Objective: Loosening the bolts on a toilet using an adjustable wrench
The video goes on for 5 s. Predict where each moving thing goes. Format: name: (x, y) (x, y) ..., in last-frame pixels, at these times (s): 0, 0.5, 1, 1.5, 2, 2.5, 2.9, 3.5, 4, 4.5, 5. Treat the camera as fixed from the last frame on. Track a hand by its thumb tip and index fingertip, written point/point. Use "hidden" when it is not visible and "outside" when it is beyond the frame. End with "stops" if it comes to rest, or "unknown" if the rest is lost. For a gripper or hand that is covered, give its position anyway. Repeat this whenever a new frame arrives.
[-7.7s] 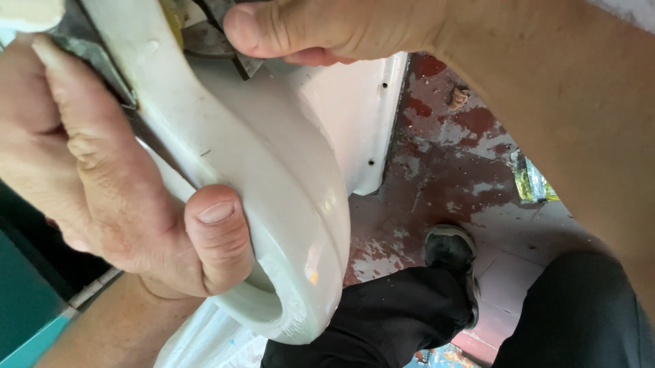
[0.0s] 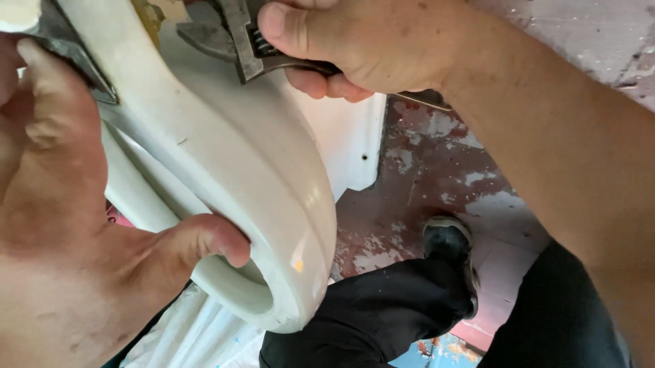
adjustable wrench: (297, 61) (274, 66) (271, 70) (221, 32) (249, 6) (289, 80) (278, 73) (215, 35) (241, 20) (245, 27) (268, 74)
small brass bolt nut: (152, 16) (158, 25) (157, 33) (155, 38) (149, 32) (149, 32) (145, 33) (146, 38) (140, 29) (142, 27) (139, 34)
right hand: (257, 19)/(327, 77) (244, 28)/(300, 55) (235, 34)/(269, 83) (218, 59)/(302, 56) (243, 34)/(292, 50) (242, 49)/(306, 91) (227, 46)/(281, 92) (208, 57)/(286, 77) (208, 61)/(297, 36) (210, 60)/(291, 35) (236, 45)/(309, 65)

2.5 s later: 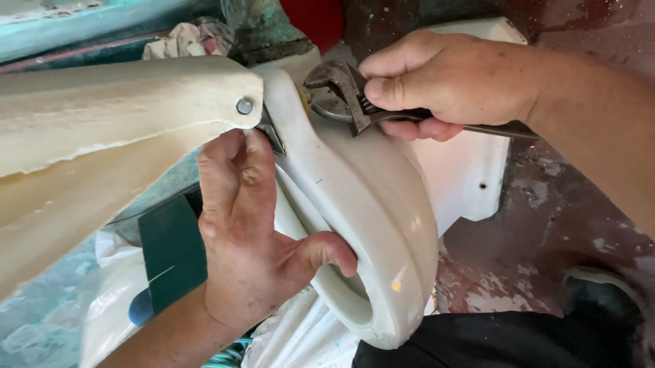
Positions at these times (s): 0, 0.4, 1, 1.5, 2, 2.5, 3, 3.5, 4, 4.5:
adjustable wrench: (394, 114) (386, 110) (345, 88) (362, 78) (365, 80) (379, 112) (374, 112) (383, 106) (381, 107) (359, 107)
right hand: (361, 96)/(407, 122) (351, 95)/(387, 123) (339, 103)/(392, 112) (339, 107)/(403, 81) (340, 105)/(399, 80) (357, 93)/(410, 103) (333, 96)/(398, 103) (364, 101)/(406, 109) (352, 97)/(402, 106) (347, 98)/(404, 96)

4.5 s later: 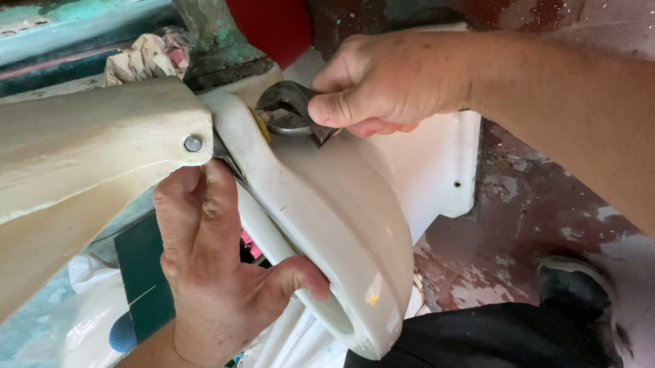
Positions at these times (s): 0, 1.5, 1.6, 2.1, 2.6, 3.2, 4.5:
adjustable wrench: (322, 125) (348, 123) (346, 123) (334, 99) (335, 82) (362, 117) (329, 86)
right hand: (309, 116)/(367, 113) (320, 101)/(348, 127) (321, 106)/(378, 112) (307, 130)/(377, 99) (334, 103)/(387, 93) (333, 111)/(395, 122) (308, 122)/(356, 76)

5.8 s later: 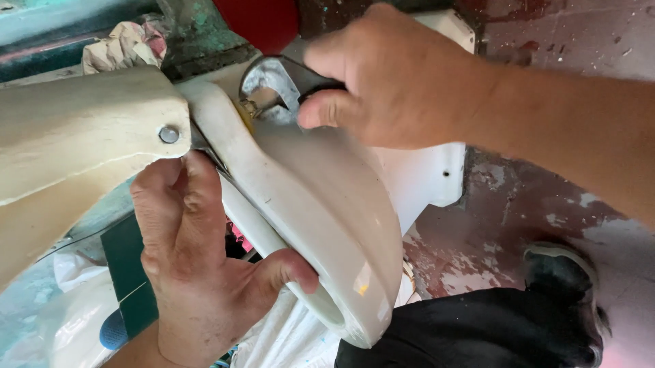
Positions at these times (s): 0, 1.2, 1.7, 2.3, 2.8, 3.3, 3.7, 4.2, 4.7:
adjustable wrench: (322, 84) (339, 102) (346, 101) (345, 106) (308, 89) (312, 93) (299, 75) (352, 113) (315, 86)
left hand: (319, 272)/(199, 153) (322, 280)/(196, 157) (321, 282)/(196, 158) (322, 285)/(194, 163) (323, 282)/(196, 159) (325, 268)/(191, 153) (321, 276)/(191, 153) (321, 282)/(190, 155) (328, 283)/(194, 155)
right hand: (291, 122)/(364, 85) (296, 100)/(339, 103) (310, 109)/(345, 120) (309, 109)/(348, 116) (304, 115)/(361, 112) (293, 123)/(339, 86) (284, 100)/(319, 56) (311, 102)/(369, 122) (298, 114)/(356, 109)

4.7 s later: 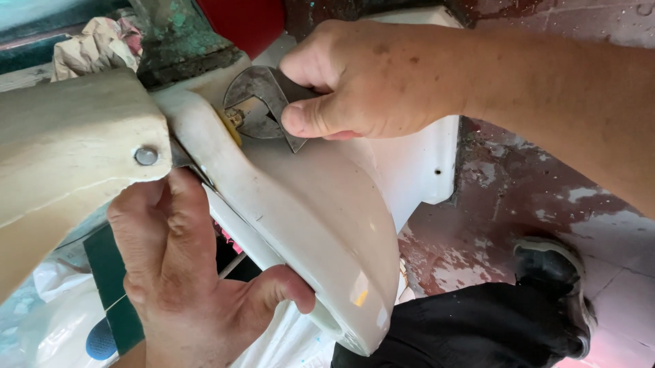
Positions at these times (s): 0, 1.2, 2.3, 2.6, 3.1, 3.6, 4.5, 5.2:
adjustable wrench: (302, 94) (313, 86) (336, 99) (329, 105) (294, 90) (290, 103) (343, 110) (321, 114)
left hand: (321, 297)/(175, 174) (310, 293)/(177, 169) (314, 300)/(167, 176) (319, 289)/(170, 176) (314, 289)/(176, 174) (311, 281)/(169, 171) (317, 285)/(169, 175) (316, 291)/(174, 172)
right hand: (285, 122)/(344, 117) (317, 116)/(345, 80) (304, 98)/(304, 146) (285, 114)/(349, 113) (278, 129)/(344, 90) (280, 150)/(319, 92) (297, 106)/(339, 130) (272, 108)/(348, 107)

